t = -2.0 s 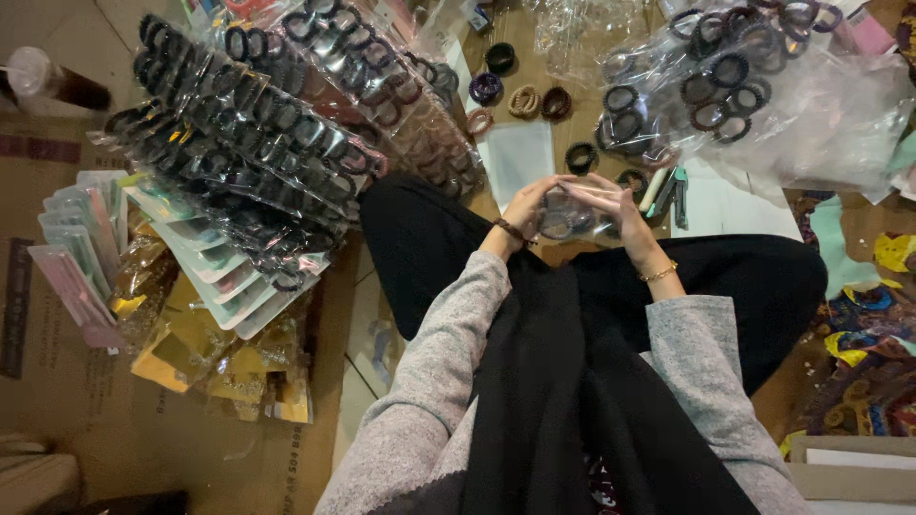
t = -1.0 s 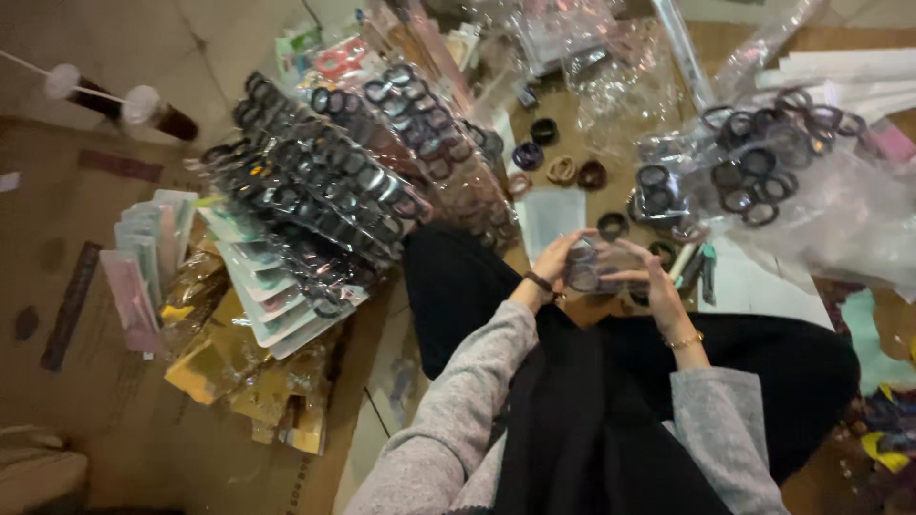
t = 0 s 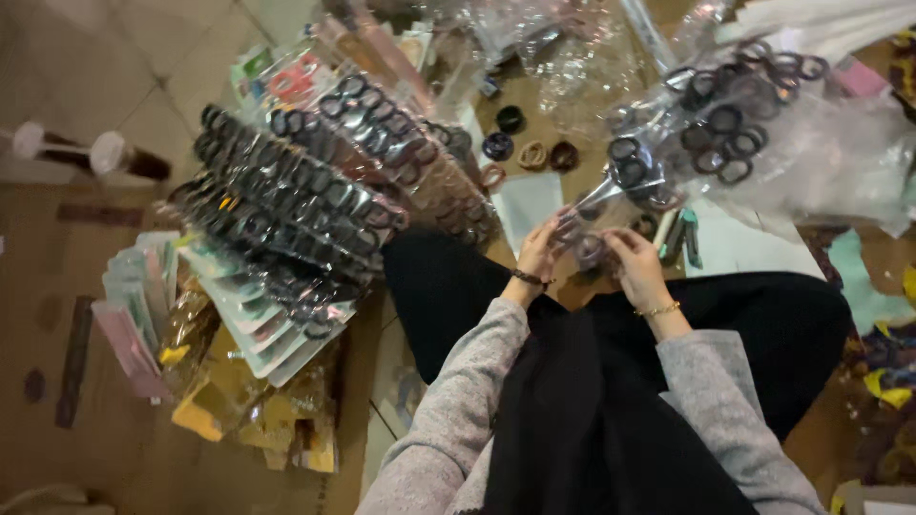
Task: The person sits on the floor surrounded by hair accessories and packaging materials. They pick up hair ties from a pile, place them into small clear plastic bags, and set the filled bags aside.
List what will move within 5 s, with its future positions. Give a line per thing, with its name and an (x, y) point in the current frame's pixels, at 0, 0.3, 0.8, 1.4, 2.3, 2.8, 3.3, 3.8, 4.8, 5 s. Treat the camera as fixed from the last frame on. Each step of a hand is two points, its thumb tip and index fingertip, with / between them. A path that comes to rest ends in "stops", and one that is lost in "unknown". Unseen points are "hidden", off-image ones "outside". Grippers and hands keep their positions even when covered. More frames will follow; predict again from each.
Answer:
clear bag of gray-blue hair ties: (585, 237) (599, 248) (589, 246) (611, 248) (656, 143) stops
small clear plastic bag: hidden hidden hidden hidden hidden (543, 216) (579, 227) (566, 219) stops
dark coil hair tie: hidden hidden hidden hidden (630, 256) (630, 256) (630, 256) (630, 256) (622, 258) (618, 238)
left hand: (559, 216)/(568, 211) (583, 233)/(583, 216) (564, 219)/(574, 216) (581, 226)/(590, 219) (547, 252)/(538, 218) (555, 225)/(551, 230) (575, 232)/(574, 204) (545, 221)/(558, 213) (562, 221)/(553, 210) (569, 226)/(562, 214)
right hand: (607, 235)/(606, 229) (629, 226)/(626, 220) (610, 226)/(613, 218) (636, 225)/(637, 213) (672, 183)/(675, 178) (583, 232)/(588, 199) (603, 222)/(603, 216) (635, 209)/(637, 203) (629, 251)/(632, 246) (625, 237)/(630, 230)

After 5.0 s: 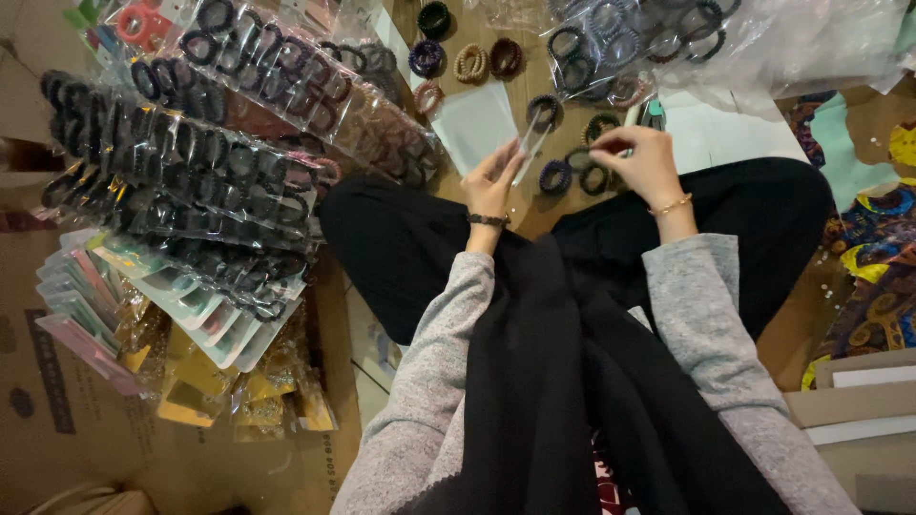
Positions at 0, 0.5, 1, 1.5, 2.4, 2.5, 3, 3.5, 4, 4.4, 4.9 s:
small clear plastic bag: (522, 143) (545, 160) (562, 174) (548, 171) (551, 164) (549, 164) (551, 168) (550, 169) (522, 148) (521, 141) (529, 144)
dark coil hair tie: (580, 160) (570, 154) (568, 190) (565, 173) (545, 171) (542, 168) (537, 177) (534, 181) (502, 171) stops
dark green coil hair tie: (594, 179) (594, 179) (594, 179) (594, 179) (594, 179) (594, 179) (594, 179) (594, 179) (594, 179) (590, 176) (620, 96)
left hand: (524, 153)/(514, 140) (558, 177)/(551, 155) (556, 188)/(562, 174) (493, 139)/(549, 139) (538, 164)/(540, 146) (535, 163)/(536, 144) (530, 154)/(542, 151) (532, 156)/(543, 153) (487, 145)/(490, 144) (490, 141)/(504, 141) (500, 144)/(514, 145)
right hand: (589, 154)/(593, 144) (574, 145)/(579, 131) (593, 136)/(564, 161) (570, 146)/(562, 152) (597, 137)/(560, 118) (598, 136)/(556, 139) (589, 126)/(554, 123) (591, 129)/(555, 120) (604, 118)/(597, 121) (587, 168)/(584, 159) (632, 104)/(638, 99)

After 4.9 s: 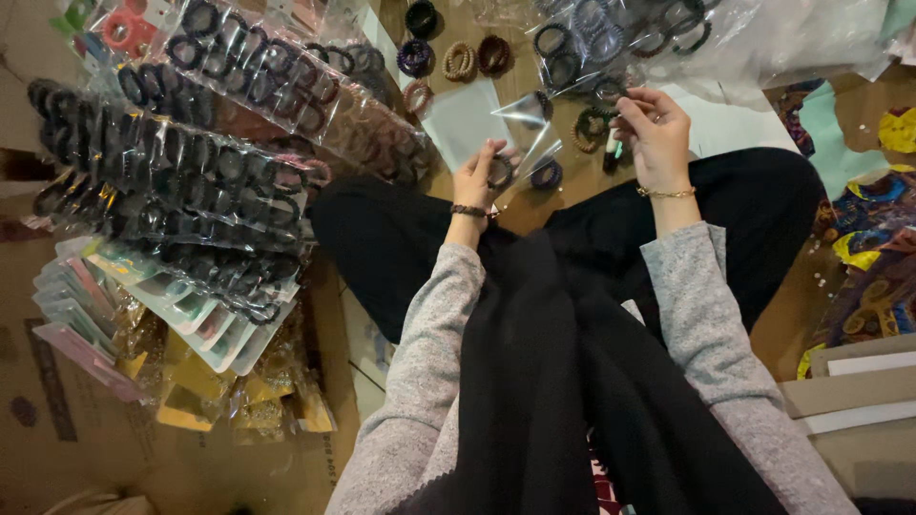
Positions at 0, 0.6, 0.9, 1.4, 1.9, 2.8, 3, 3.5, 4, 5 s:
small clear plastic bag: (521, 142) (529, 155) (550, 164) (554, 169) (556, 164) (556, 164) (554, 172) (540, 164) stops
dark coil hair tie: (497, 172) (515, 178) (523, 184) (527, 188) (531, 184) (527, 182) (528, 186) (515, 180) (524, 189) (525, 185)
dark green coil hair tie: (608, 92) (554, 140) (545, 159) (535, 159) (542, 151) (544, 153) (538, 159) (515, 147) (524, 155) (517, 150)
left hand: (491, 142)/(506, 143) (514, 147)/(521, 151) (527, 155)/(523, 153) (534, 158)/(531, 158) (531, 164)/(533, 137) (520, 155)/(526, 145) (522, 154)/(529, 146) (509, 151)/(507, 141) (529, 158)/(525, 144) (506, 131)/(508, 128)
right hand: (621, 99)/(628, 94) (561, 139)/(569, 129) (569, 134)/(553, 132) (586, 116)/(550, 118) (592, 113)/(554, 111) (614, 109)/(559, 135) (590, 116)/(539, 120) (597, 112)/(542, 131) (590, 117)/(538, 118) (597, 112)/(538, 143)

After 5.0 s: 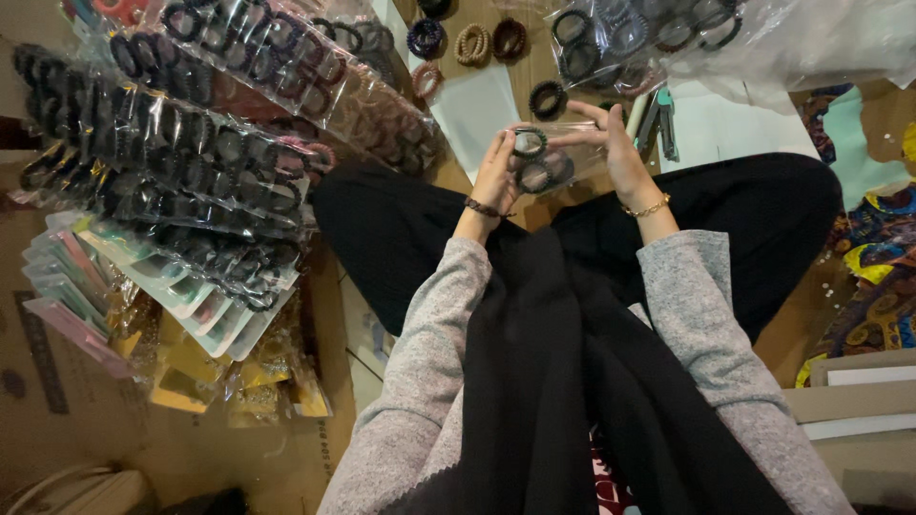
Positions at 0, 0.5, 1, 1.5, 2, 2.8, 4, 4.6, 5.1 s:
small clear plastic bag: (555, 156) (556, 155) (553, 158) (551, 158) (552, 158) (531, 149) (549, 161) (557, 155) outside
dark coil hair tie: (534, 177) (534, 178) (532, 181) (536, 180) (536, 178) (531, 157) (564, 162) (575, 152) outside
dark green coil hair tie: (528, 142) (528, 142) (523, 148) (523, 146) (523, 146) (505, 144) (535, 160) (539, 153) outside
left hand: (518, 121)/(519, 117) (523, 123)/(532, 113) (539, 149)/(539, 142) (543, 138)/(548, 140) (536, 142)/(552, 140) (522, 136)/(526, 126) (528, 131)/(525, 133) (528, 129)/(537, 124) (494, 122)/(504, 123)
right hand: (616, 107)/(551, 136) (618, 106)/(554, 116) (617, 114)/(552, 152) (607, 111)/(559, 101) (615, 112)/(572, 91) (545, 154)/(544, 134) (571, 139)/(576, 135) (577, 125)/(583, 122) (703, 78)/(709, 80)

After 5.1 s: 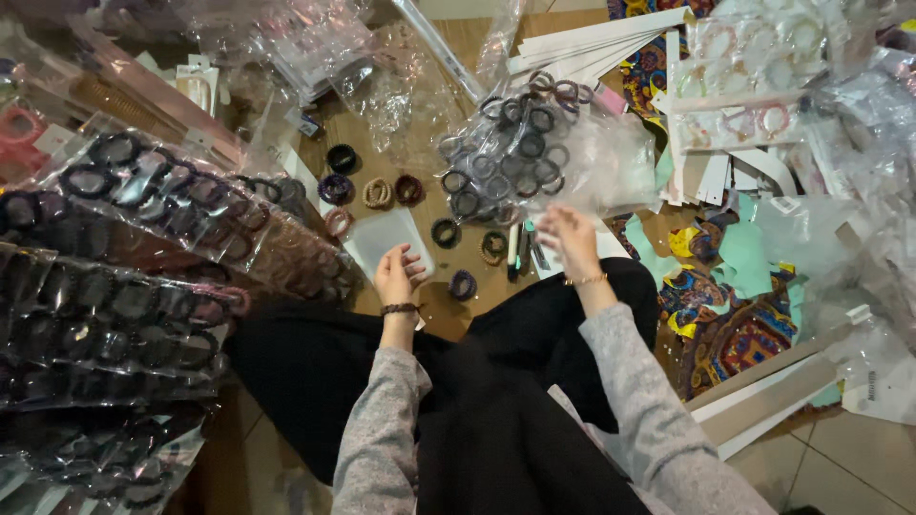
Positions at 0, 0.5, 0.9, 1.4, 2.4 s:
left hand: (399, 248)/(407, 248) (431, 256)/(437, 252) (409, 274)/(404, 253) (454, 272)/(450, 233) (395, 251)/(380, 252)
right hand: (550, 209)/(553, 210) (487, 290)/(489, 285) (491, 294)/(491, 289) (464, 285)/(471, 236) (404, 222)/(406, 217)

